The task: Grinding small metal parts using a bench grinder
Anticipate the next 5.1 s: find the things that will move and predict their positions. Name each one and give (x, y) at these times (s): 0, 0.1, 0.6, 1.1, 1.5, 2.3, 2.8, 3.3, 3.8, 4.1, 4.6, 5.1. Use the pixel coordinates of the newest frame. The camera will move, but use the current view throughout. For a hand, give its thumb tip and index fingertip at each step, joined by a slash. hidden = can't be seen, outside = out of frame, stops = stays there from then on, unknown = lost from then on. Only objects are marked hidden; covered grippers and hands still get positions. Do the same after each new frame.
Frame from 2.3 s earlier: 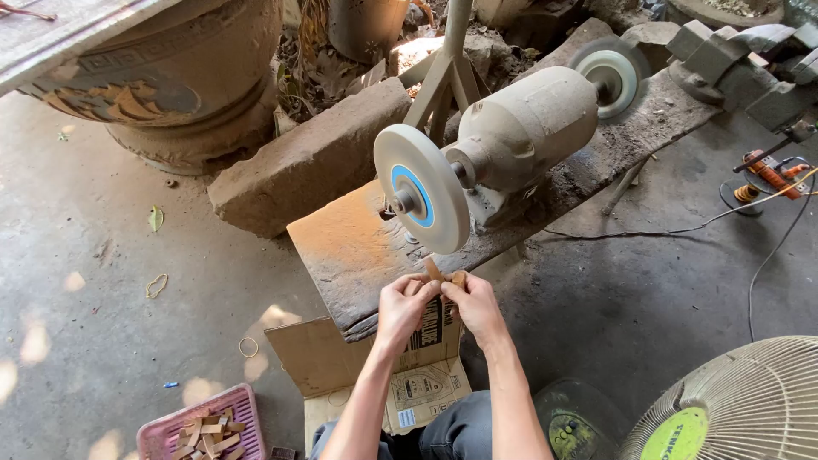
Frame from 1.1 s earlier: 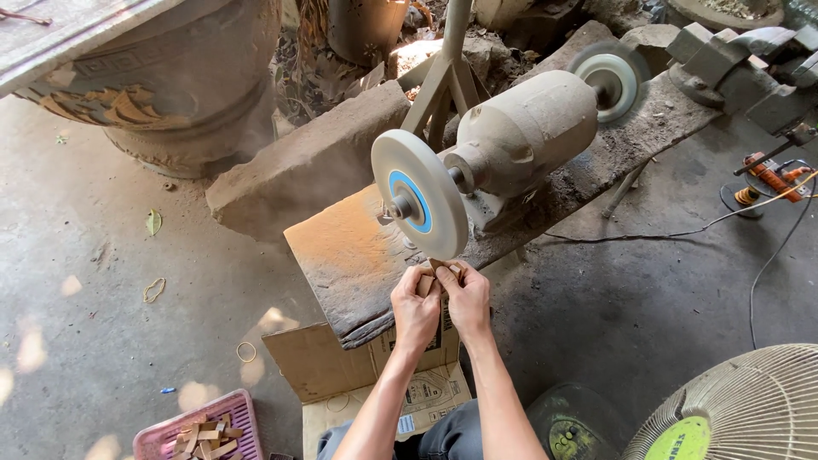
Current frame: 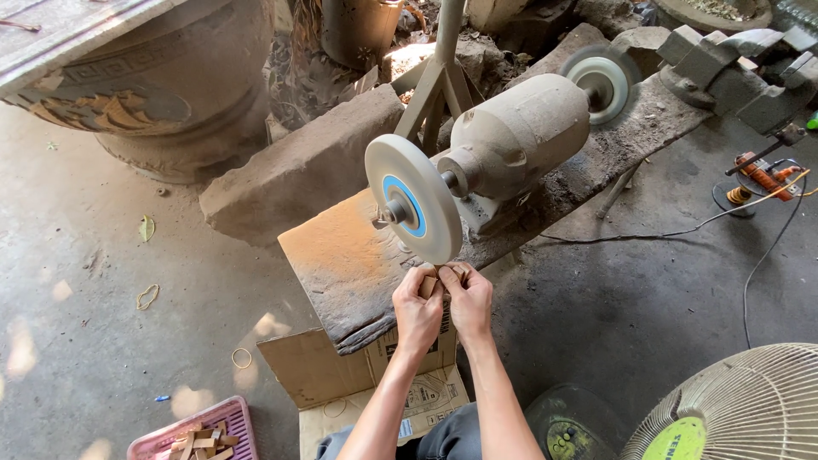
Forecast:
bunch of small brown strips: (427, 286) (427, 286) (413, 292) (403, 289) (402, 276) (397, 288) (403, 279) (402, 276) (401, 281) (397, 293) (399, 279) (400, 276)
left hand: (442, 283)/(443, 279) (442, 282)/(442, 278) (423, 291)/(422, 286) (418, 284)/(414, 277) (418, 265)/(422, 269) (416, 285)/(410, 275) (428, 273)/(420, 273) (425, 269)/(418, 273) (424, 275)/(417, 276) (429, 295)/(409, 281) (420, 272)/(415, 271) (420, 266)/(416, 269)
right hand: (439, 267)/(437, 270) (440, 267)/(437, 271) (427, 272)/(427, 280) (438, 272)/(442, 275) (436, 260)/(437, 270) (428, 271)/(430, 274) (431, 269)/(429, 273) (427, 269)/(428, 276) (430, 272)/(429, 269) (428, 282)/(430, 280) (433, 281)/(438, 272) (438, 262)/(437, 270)

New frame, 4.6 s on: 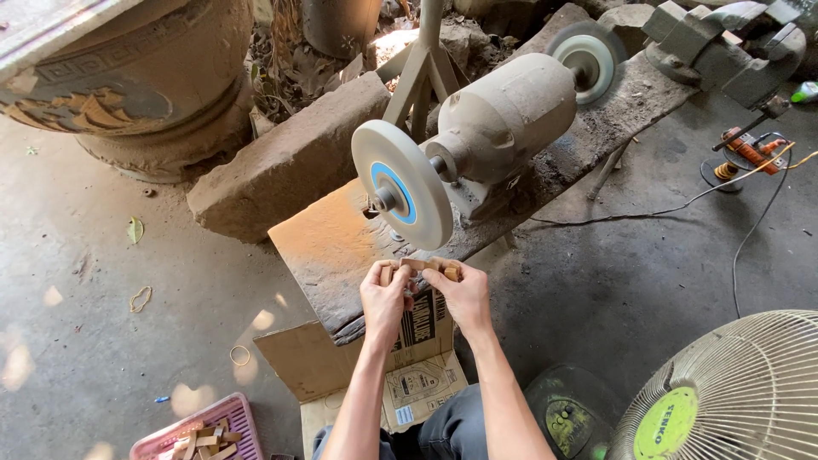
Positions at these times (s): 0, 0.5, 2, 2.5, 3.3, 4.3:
small curved brown strip: (418, 264) (416, 258) (409, 263) (399, 278) hidden hidden
small curved brown strip: hidden hidden hidden hidden (419, 296) (420, 262)
bunch of small brown strips: (450, 271) (448, 262) (437, 271) (440, 271) (438, 283) (451, 265)
bunch of small brown strips: (386, 275) (387, 271) (383, 282) (377, 288) (392, 304) (407, 281)
left hand: (408, 266)/(402, 265) (407, 261)/(403, 263) (402, 272)/(396, 271) (396, 272)/(393, 275) (382, 272)/(387, 277) (430, 269)/(428, 267)
right hand: (421, 275)/(426, 265) (425, 256)/(424, 264) (418, 276)/(415, 263) (417, 273)/(418, 271) (423, 283)/(426, 280) (423, 259)/(422, 259)

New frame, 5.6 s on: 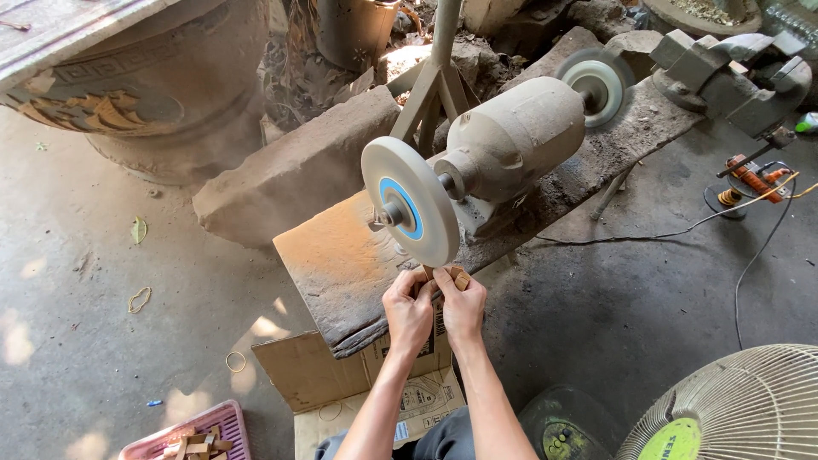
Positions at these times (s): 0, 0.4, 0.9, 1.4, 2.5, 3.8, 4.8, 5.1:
small curved brown strip: (429, 272) (434, 273) (431, 273) (421, 275) (434, 273) (425, 272) (423, 272) (425, 289)
bunch of small brown strips: (417, 289) (422, 289) (418, 291) (409, 298) hidden (401, 291) stops
left hand: (436, 282)/(437, 277) (441, 280)/(441, 279) (439, 282)/(440, 278) (425, 288)/(426, 287) (426, 269)/(431, 274) (423, 283)/(417, 283) (420, 286)/(415, 285) (420, 288)/(407, 272)
right hand: (430, 265)/(434, 271) (438, 265)/(440, 272) (433, 266)/(436, 272) (418, 272)/(422, 280) (443, 268)/(444, 269) (430, 279)/(428, 276) (426, 280)/(428, 273) (420, 286)/(425, 285)

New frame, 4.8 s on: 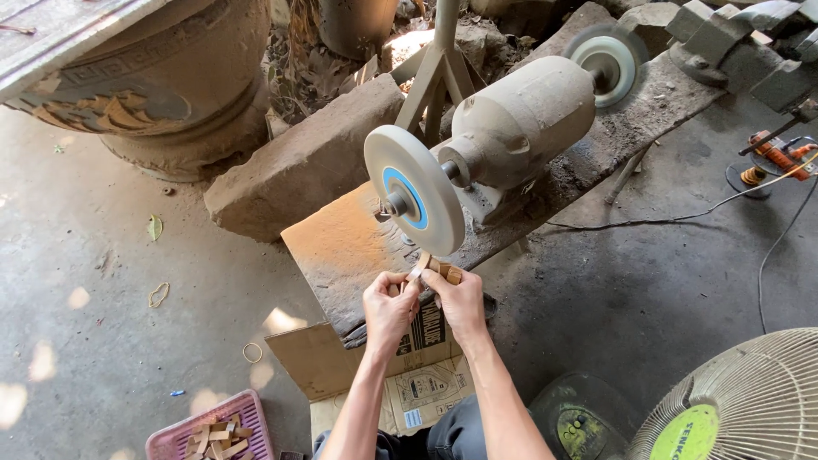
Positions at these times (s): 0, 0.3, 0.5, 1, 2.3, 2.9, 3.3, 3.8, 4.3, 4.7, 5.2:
small curved brown strip: (419, 267) (421, 284) (417, 273) (433, 264) (416, 271) (419, 269) hidden hidden hidden hidden hidden
small curved brown strip: hidden hidden hidden hidden hidden hidden hidden (429, 291) (429, 267) (426, 264) (421, 264)
bunch of small brown strips: (449, 272) (445, 280) (453, 276) (466, 268) (450, 279) (452, 277) (438, 281) (461, 278) (461, 273) (457, 270) (452, 270)
bunch of small brown strips: (394, 289) (393, 292) (390, 289) hidden (395, 287) (396, 288) (397, 308) (399, 310) (412, 287) hidden hidden
left hand: (417, 282)/(412, 281) (416, 283)/(404, 268) (411, 280)/(412, 276) (423, 261)/(422, 266) (419, 274)/(413, 274) (419, 276)/(413, 279) (373, 269)/(392, 279) (385, 278)/(397, 282) (441, 277)/(439, 277) (435, 272)/(433, 278) (430, 274)/(427, 279)
right hand: (421, 275)/(423, 268) (416, 282)/(421, 281) (424, 283)/(430, 273) (435, 251)/(439, 266) (420, 274)/(420, 267) (423, 272)/(425, 273) (412, 281)/(423, 286) (435, 278)/(438, 274) (435, 274)/(435, 267) (426, 266)/(428, 263) (421, 266)/(425, 262)

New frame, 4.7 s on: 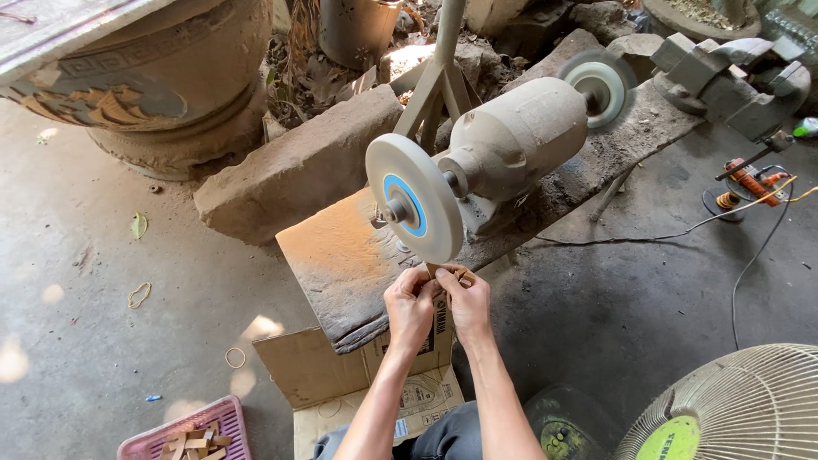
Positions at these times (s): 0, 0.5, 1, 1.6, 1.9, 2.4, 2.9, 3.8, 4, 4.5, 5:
small curved brown strip: (432, 270) (427, 269) (430, 270) (434, 272) (430, 270) (435, 271) (418, 279) (416, 266) (431, 270) (413, 272) (430, 275)
bunch of small brown strips: hidden hidden hidden hidden hidden hidden (408, 296) hidden hidden (388, 296) (406, 297)
left hand: (441, 277)/(440, 283) (436, 279)/(433, 284) (438, 278)/(437, 283) (443, 277)/(440, 283) (440, 280)/(440, 282) (441, 279)/(441, 279) (419, 291)/(418, 293) (411, 272)/(414, 273) (425, 268)/(426, 274) (405, 284)/(404, 281) (428, 285)/(421, 285)
right hand: (432, 271)/(434, 268) (427, 271)/(430, 267) (430, 271)/(434, 268) (438, 271)/(440, 269) (432, 271)/(435, 268) (437, 271)/(439, 270) (420, 278)/(422, 283) (425, 269)/(433, 273) (440, 266)/(446, 267) (417, 274)/(424, 276) (442, 279)/(441, 274)

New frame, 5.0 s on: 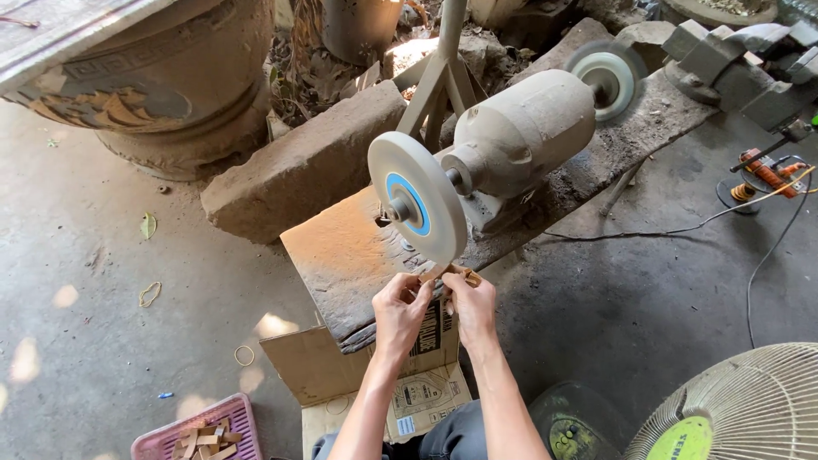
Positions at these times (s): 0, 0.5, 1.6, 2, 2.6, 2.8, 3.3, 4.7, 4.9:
small curved brown strip: (433, 273) (433, 272) (427, 265) (430, 269) (431, 276) (441, 266) (418, 264) (428, 271) (434, 275)
bunch of small brown strips: (469, 277) (464, 278) (452, 273) (465, 275) (468, 280) (479, 278) (455, 274) (455, 278) (465, 275)
left hand: (431, 283)/(425, 283) (430, 283)/(425, 282) (427, 279)/(417, 281) (433, 278)/(426, 279) (425, 282)/(425, 275) (433, 274)/(431, 274) (415, 271)/(415, 273) (428, 282)/(421, 284) (436, 277)/(432, 281)
right hand: (445, 276)/(445, 272) (439, 277)/(436, 270) (431, 282)/(429, 268) (438, 273)/(437, 269) (437, 288)/(440, 276) (448, 277)/(454, 274) (427, 264)/(431, 271) (434, 283)/(431, 271) (440, 273)/(438, 267)

